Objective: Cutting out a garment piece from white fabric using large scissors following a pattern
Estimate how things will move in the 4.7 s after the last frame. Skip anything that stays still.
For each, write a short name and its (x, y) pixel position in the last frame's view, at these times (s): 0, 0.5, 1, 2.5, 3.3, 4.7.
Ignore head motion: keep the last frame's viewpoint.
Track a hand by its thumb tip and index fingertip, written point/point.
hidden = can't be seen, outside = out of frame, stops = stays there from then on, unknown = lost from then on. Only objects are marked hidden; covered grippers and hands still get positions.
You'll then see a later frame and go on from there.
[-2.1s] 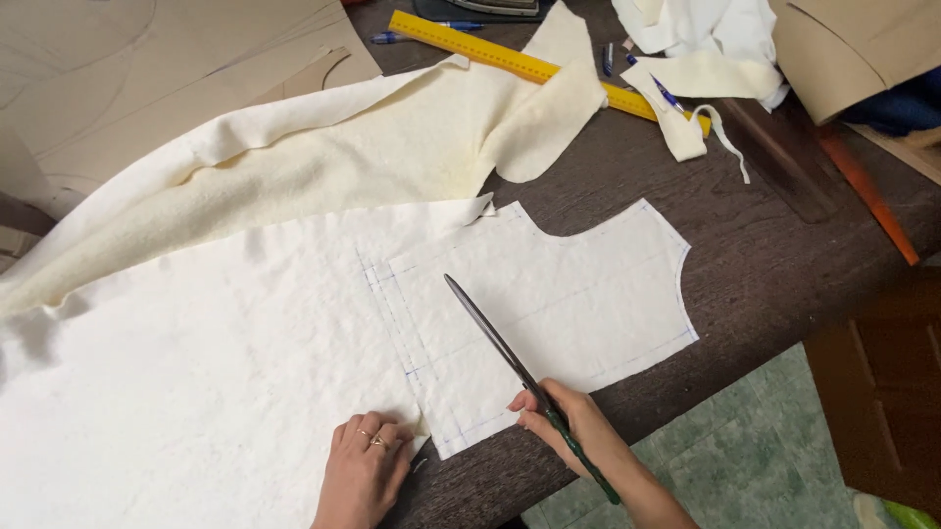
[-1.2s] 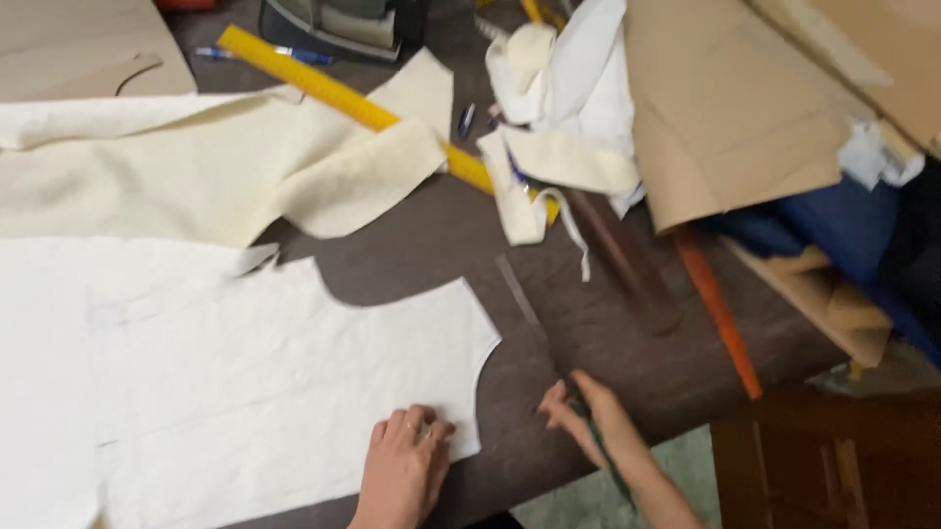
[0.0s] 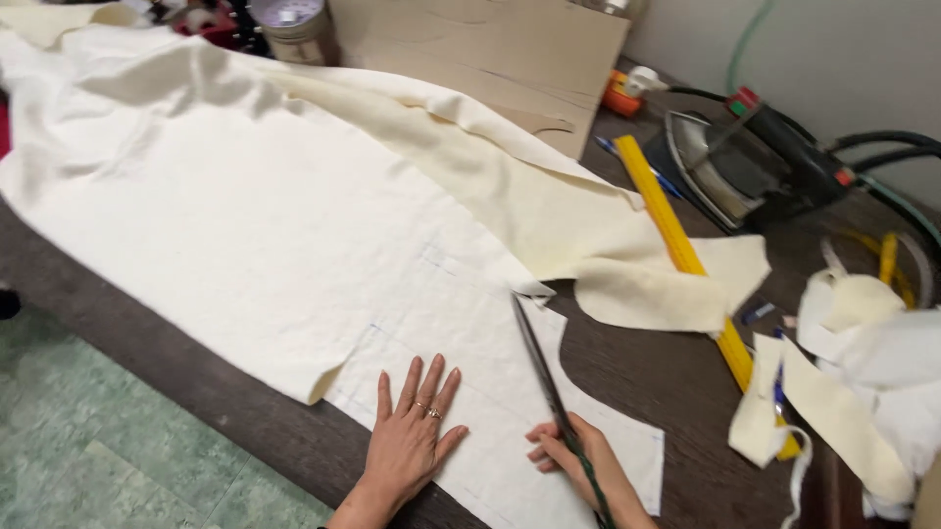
large green-handled scissors: (560, 414) (551, 401) (632, 407) (643, 324) (614, 332) (564, 320)
left hand: (468, 428)/(459, 370) (418, 402)/(397, 339) (466, 326)/(442, 276) (484, 295)/(447, 249) (506, 304)/(465, 258) (496, 302)/(457, 265)
right hand: (540, 433)/(536, 434) (538, 425)/(535, 434) (626, 417)/(641, 403) (649, 339)/(659, 345) (622, 349)/(641, 355) (562, 327)/(575, 344)

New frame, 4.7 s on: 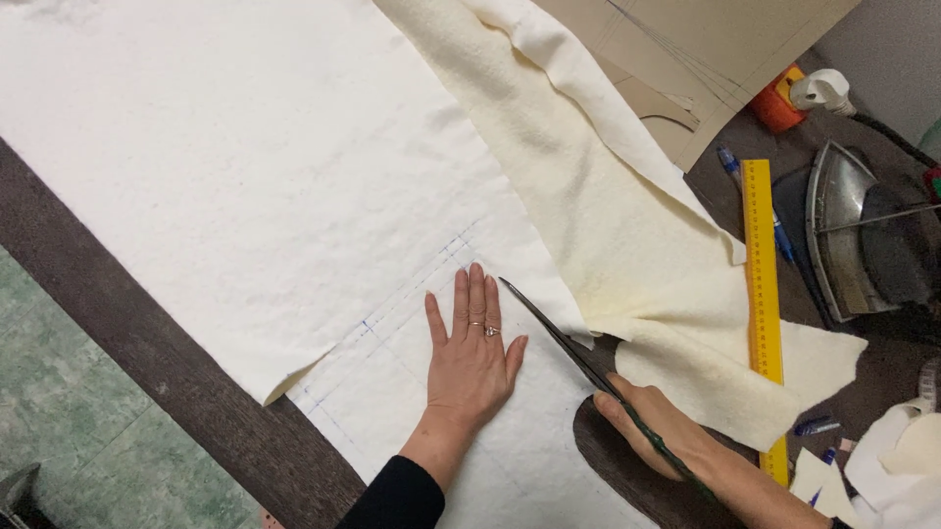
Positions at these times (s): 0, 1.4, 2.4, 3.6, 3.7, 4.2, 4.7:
large green-handled scissors: (600, 382) (581, 365) (555, 348) (547, 339) (545, 338) (562, 342) (611, 431)
left hand: (525, 338)/(491, 279) (489, 307)/(457, 251) (487, 309)/(453, 250) (487, 306)/(453, 247) (487, 304)/(454, 247) (489, 303)/(457, 245) (496, 310)/(469, 252)
right hand: (596, 396)/(602, 412) (576, 379)/(604, 406) (550, 364)/(568, 387) (539, 354)/(565, 380) (536, 351)/(566, 381) (552, 356)/(578, 378) (602, 456)/(624, 445)

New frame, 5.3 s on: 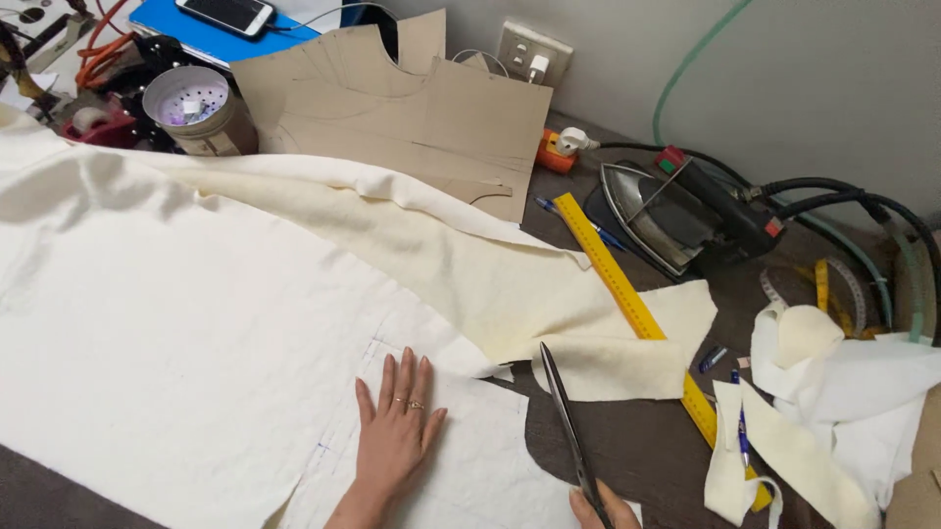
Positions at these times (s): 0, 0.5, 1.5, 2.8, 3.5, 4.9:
large green-handled scissors: (582, 463) (543, 480) hidden (332, 420) (329, 399) (350, 373)
large white and cream fabric: (257, 301) (263, 276) (237, 243) (267, 251) (271, 250) (348, 249)
left hand: (444, 410)/(424, 360) (467, 379)/(492, 345) (266, 258)/(276, 259) (343, 316)/(369, 297) (349, 319)/(375, 295) (350, 324)/(372, 297)
right hand: (573, 487)/(569, 492) (530, 495)/(527, 519) unknown

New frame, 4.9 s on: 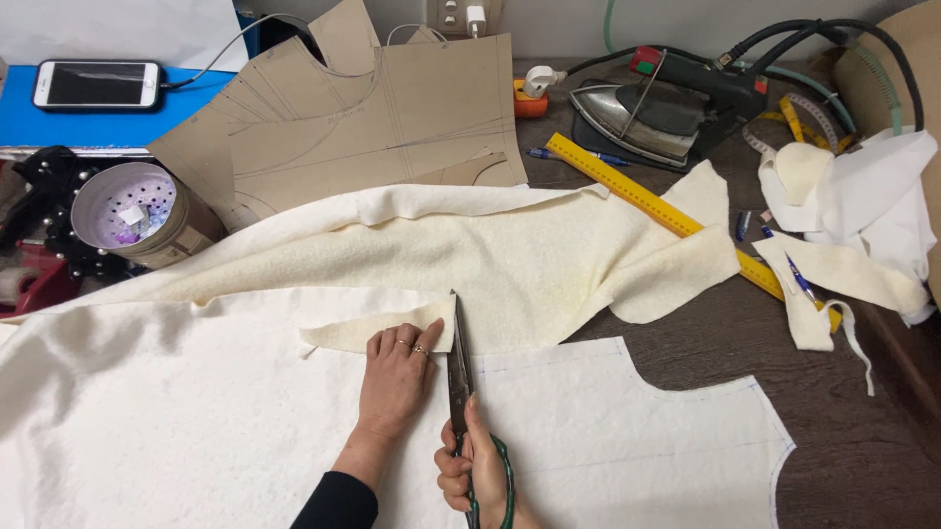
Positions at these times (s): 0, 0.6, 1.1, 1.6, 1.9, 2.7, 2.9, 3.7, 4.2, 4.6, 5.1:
large green-handled scissors: (460, 404) (661, 437) (865, 485) (846, 431) (819, 424) (812, 422) (817, 418) (821, 413) (825, 404) (816, 397) (821, 391)
large white and cream fabric: (272, 331) (272, 331) (272, 331) (272, 331) (272, 331) (272, 331) (272, 331) (484, 280) (408, 303) (334, 320) (312, 357)
tapered cream fabric strip: (376, 328) (386, 334) (686, 330) (878, 270) stops
yellow ruler: (691, 231) (691, 231) (691, 231) (691, 231) (689, 231) (817, 166) (862, 202) (817, 277) stops
left hand: (431, 358)/(438, 322) (383, 349)/(396, 308) (729, 328)/(766, 289) (700, 281)/(710, 263) (656, 224)/(666, 210) (834, 183)/(865, 177) (867, 207)/(905, 202) (760, 294)/(767, 257) (673, 281)/(671, 265) (505, 200)/(497, 200) (318, 287)/(293, 295)
right hand: (476, 395)/(452, 446) (657, 459)/(650, 478) (844, 484)/(849, 509) (836, 444)/(848, 447) (801, 438)/(836, 438) (796, 439)/(838, 441) (800, 437)/(846, 437) (806, 429)/(843, 420) (805, 420)/(846, 418) (800, 419)/(841, 408) (802, 414)/(845, 406)

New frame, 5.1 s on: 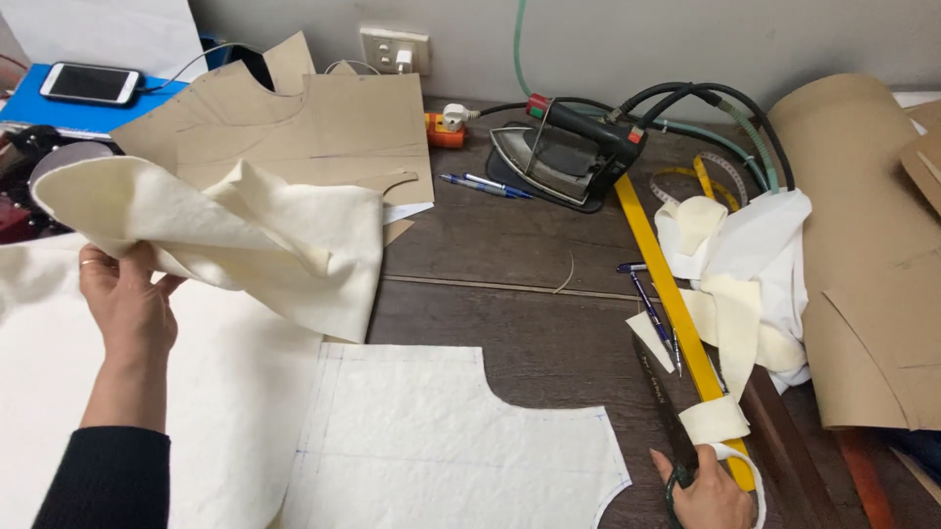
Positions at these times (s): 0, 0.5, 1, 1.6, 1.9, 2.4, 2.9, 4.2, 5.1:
large green-handled scissors: (678, 438) (677, 437) (676, 435) (677, 439) (678, 439) (673, 424) (558, 352) (547, 333) (547, 333)
thin cardboard sliver: (569, 275) (569, 275) (569, 275) (569, 275) (569, 275) (569, 275) (569, 275) (556, 285) (611, 307)
left hand: (146, 240)/(122, 242) (109, 206)/(84, 204) (51, 188)/(34, 177) (160, 276)/(111, 261) (337, 327)/(328, 287) (364, 375)/(344, 328) (413, 381)/(400, 330) (438, 400)/(421, 347) (438, 397)/(421, 346)
right hand: (655, 458)/(700, 457) (656, 458)/(699, 457) (654, 456)/(698, 456) (656, 458)/(700, 461) (657, 461)/(700, 461) (648, 443)/(683, 437) (548, 383)/(565, 348) (557, 279)/(565, 281) (634, 303)/(635, 305)

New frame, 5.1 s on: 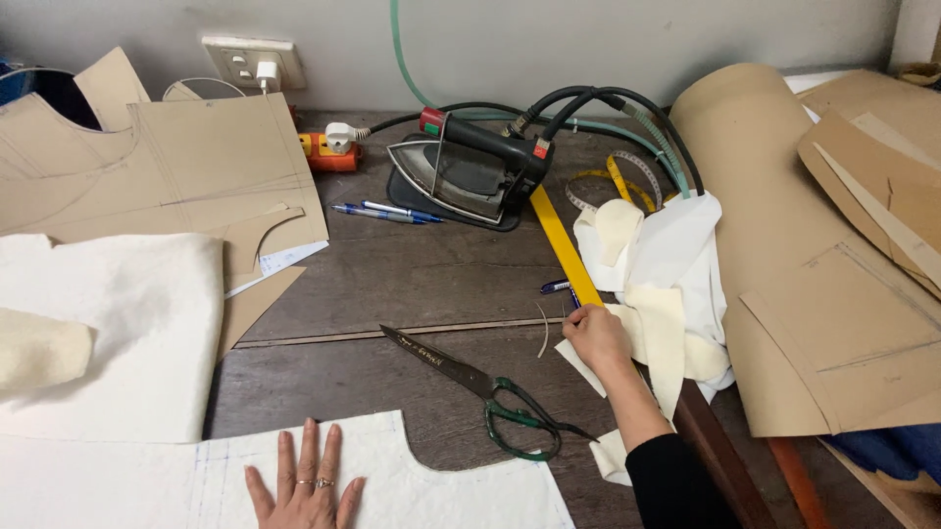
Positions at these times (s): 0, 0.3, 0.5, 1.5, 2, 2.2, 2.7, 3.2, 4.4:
folded fabric scrap with thin tail: (612, 457) (612, 457) (612, 457) (612, 457) (612, 457) (641, 455) (577, 368) (523, 318) (437, 300)
small triangular fabric scrap: (578, 364) (578, 364) (578, 364) (578, 364) (578, 364) (578, 364) (562, 349) (521, 305) (426, 253)
thin cardboard sliver: (545, 332) (545, 330) (545, 331) (571, 353) (564, 362) (564, 362) (565, 373) hidden (381, 291)
thin cardboard sliver: hidden hidden (532, 321) (568, 340) (568, 370) (568, 370) (570, 382) hidden (393, 282)
right hand: (568, 325)/(570, 326) (549, 320)/(548, 320) (548, 320)/(552, 322) (578, 341)/(571, 343) (606, 434)/(617, 422) (616, 478)/(620, 461) (572, 367)/(582, 359) (529, 334)/(533, 322) (476, 410)/(483, 375)

